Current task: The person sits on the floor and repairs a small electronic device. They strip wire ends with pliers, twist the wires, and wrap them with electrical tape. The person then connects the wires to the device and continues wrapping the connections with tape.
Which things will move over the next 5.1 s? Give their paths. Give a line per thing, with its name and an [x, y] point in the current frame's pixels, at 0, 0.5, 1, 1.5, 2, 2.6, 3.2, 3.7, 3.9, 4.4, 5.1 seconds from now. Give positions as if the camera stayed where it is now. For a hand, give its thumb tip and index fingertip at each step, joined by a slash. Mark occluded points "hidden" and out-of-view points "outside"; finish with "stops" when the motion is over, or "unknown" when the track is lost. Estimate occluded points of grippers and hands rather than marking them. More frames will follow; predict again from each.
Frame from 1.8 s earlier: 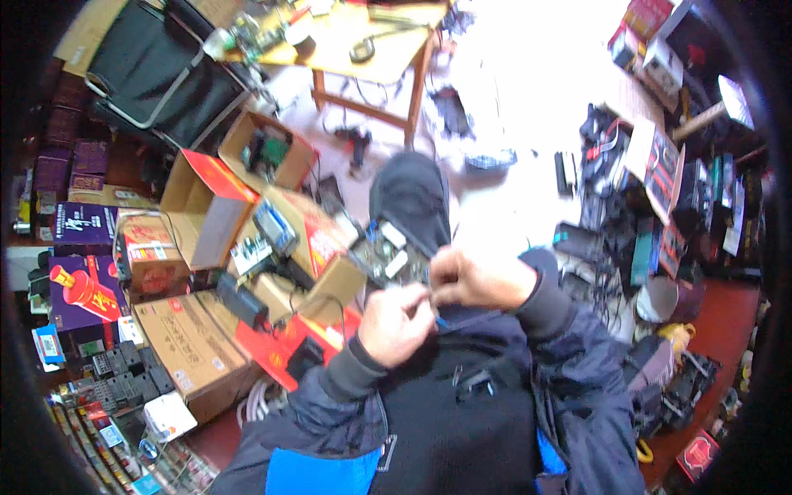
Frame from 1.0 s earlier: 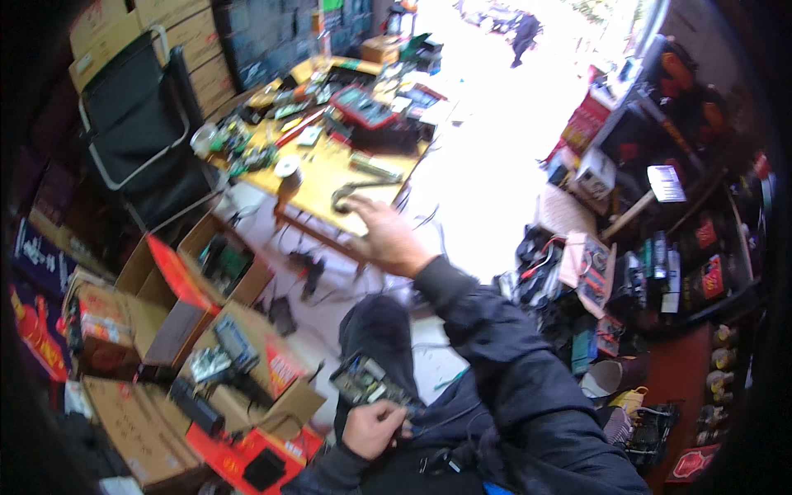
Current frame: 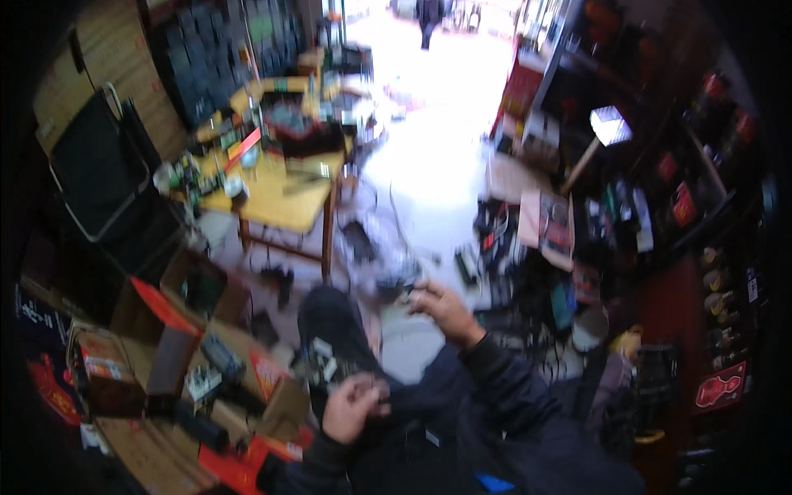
black electrical tape roll: [408, 292] [456, 357] [434, 346] [421, 354] [423, 350] [421, 358] [423, 360] [416, 360] stops
black power cord with blue wire end: [407, 389] [422, 385] stops
left hand: [374, 392]/[375, 378] [372, 410]/[371, 391] [430, 361]/[420, 330] [397, 351]/[408, 345] [421, 366]/[412, 335] [421, 372]/[415, 344] [421, 371]/[421, 354] [420, 371]/[415, 350] [423, 374]/[416, 354] [401, 378]/[407, 374] [389, 360]/[408, 350]
right hand: [411, 296]/[403, 289] [461, 357]/[447, 351] [433, 366]/[433, 343] [427, 369]/[426, 348] [422, 372]/[425, 355] [436, 359]/[432, 349] [436, 360]/[434, 355] [434, 366]/[426, 351] [436, 362]/[431, 352] [448, 350]/[443, 358] [433, 374]/[426, 351]

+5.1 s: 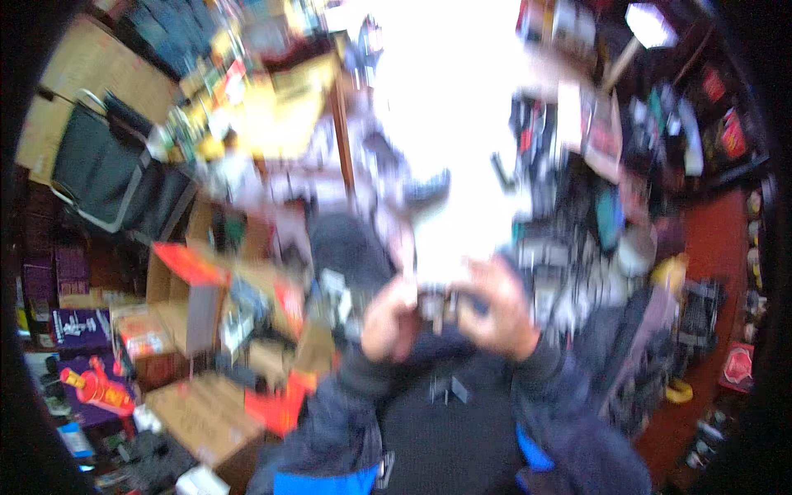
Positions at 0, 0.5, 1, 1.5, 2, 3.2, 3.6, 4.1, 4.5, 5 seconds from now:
black electrical tape roll: [432, 304] [421, 284] [431, 281] [426, 292] [428, 290] [282, 133] [275, 135] [275, 135] [275, 135] hidden
strip of black electrical tape: hidden hidden hidden hidden hidden [490, 218] [421, 203] [428, 241] [421, 258] [432, 301]
left hand: [406, 294]/[430, 279] [398, 265]/[428, 268] [436, 290]/[427, 262] [443, 292]/[433, 278] [438, 289]/[431, 278] [297, 137]/[278, 124] [421, 252]/[390, 198] [420, 250]/[413, 233] [410, 270]/[406, 254] [367, 332]/[374, 326]
right hand: [460, 308]/[449, 283] [443, 295]/[444, 276] [451, 284]/[454, 274] [444, 292]/[447, 280] [439, 294]/[442, 283] [489, 265]/[492, 210] [443, 289]/[432, 195] [472, 246]/[464, 226] [430, 266]/[428, 260] [441, 303]/[440, 301]

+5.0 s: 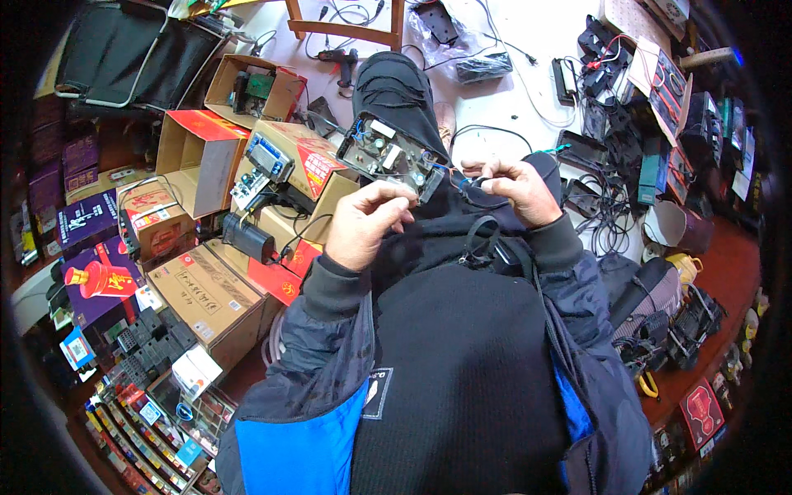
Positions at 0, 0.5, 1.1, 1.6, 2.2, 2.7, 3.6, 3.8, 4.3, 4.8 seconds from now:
strip of black electrical tape: [478, 183] [477, 208] [453, 230] [473, 187] [437, 172] [418, 167] [411, 178] stops
black power cord with blue wire end: [484, 205] [462, 207] [437, 210] [447, 222] [441, 213] [438, 210] [438, 215] stops
left hand: [403, 201]/[412, 196] [428, 200]/[436, 186] [425, 175]/[426, 183] [415, 172]/[418, 176] [411, 185]/[417, 182] [406, 185]/[403, 180] stops
right hand: [486, 188]/[486, 186] [486, 219]/[488, 214] [455, 236]/[460, 232] [481, 197]/[481, 192] [446, 175]/[439, 168] [428, 169]/[423, 159] [421, 178]/[417, 168] [424, 177]/[417, 167] [417, 170]/[415, 167] [415, 165]/[413, 160]

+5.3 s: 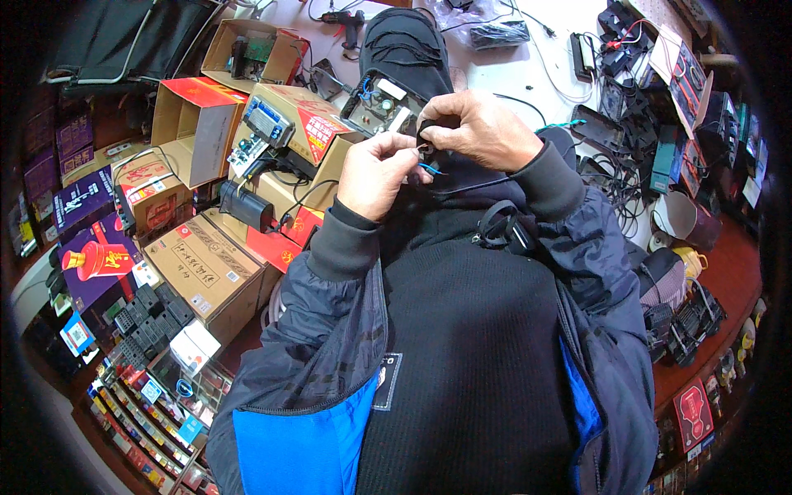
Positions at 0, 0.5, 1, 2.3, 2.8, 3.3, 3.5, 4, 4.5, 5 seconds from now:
right hand: [430, 134]/[427, 126] [434, 138]/[430, 129] [445, 155]/[437, 148] [424, 148]/[423, 126] [437, 144]/[441, 136] [430, 134]/[431, 128] [427, 130]/[429, 127] [438, 156]/[434, 149] [431, 154]/[435, 144] [416, 146]/[411, 129]

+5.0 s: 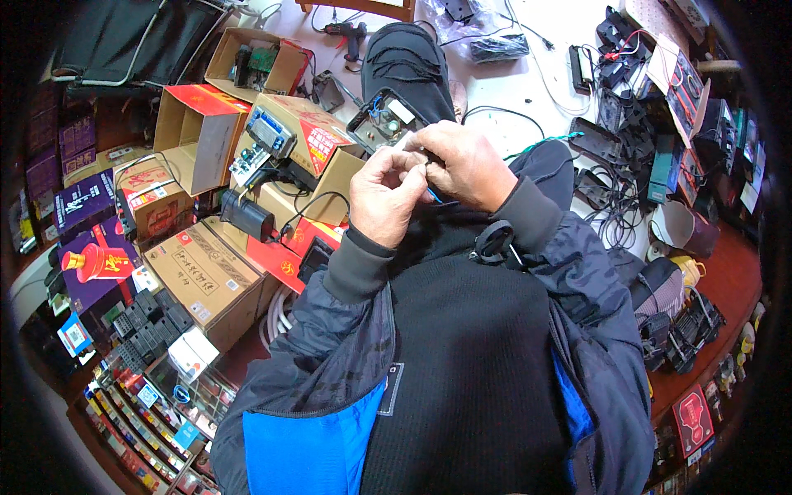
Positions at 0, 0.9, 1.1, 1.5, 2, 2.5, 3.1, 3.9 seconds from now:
right hand: [417, 160]/[412, 144] [429, 152]/[430, 147] [425, 149]/[428, 142] [438, 160]/[435, 157] [433, 167]/[437, 158] [425, 165]/[425, 146] [430, 149]/[432, 144] [441, 158]/[434, 150]

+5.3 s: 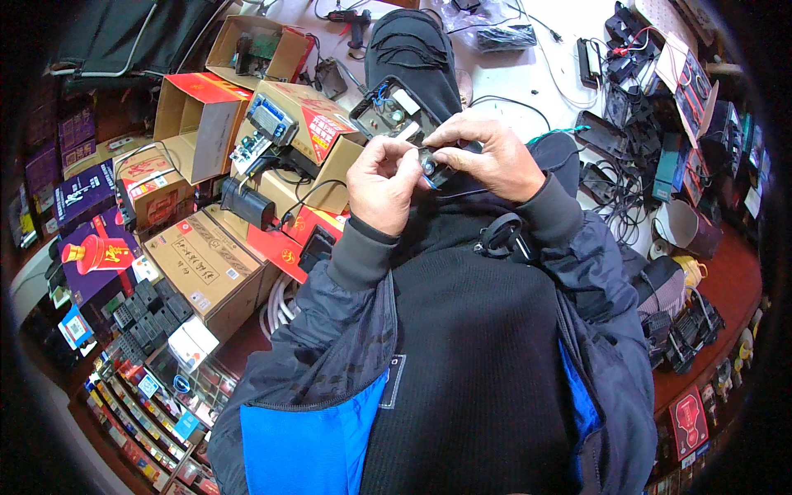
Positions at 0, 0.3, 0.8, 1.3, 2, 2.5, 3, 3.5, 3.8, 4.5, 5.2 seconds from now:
left hand: [416, 151]/[413, 152] [415, 150]/[415, 150] [401, 140]/[408, 138] [399, 144]/[402, 140] [421, 149]/[422, 140] [428, 151]/[430, 140] [429, 143]/[426, 142] [431, 135]/[427, 133] [445, 135]/[446, 130] [438, 149]/[437, 144] [447, 154]/[444, 148]
right hand: [441, 158]/[431, 146] [440, 152]/[428, 145] [426, 156]/[427, 147] [429, 152]/[432, 143] [480, 159]/[476, 140] [478, 145]/[477, 140] [465, 181]/[471, 160] [470, 163]/[471, 153] [468, 162]/[469, 156] [466, 171]/[467, 162] [469, 159]/[471, 148]

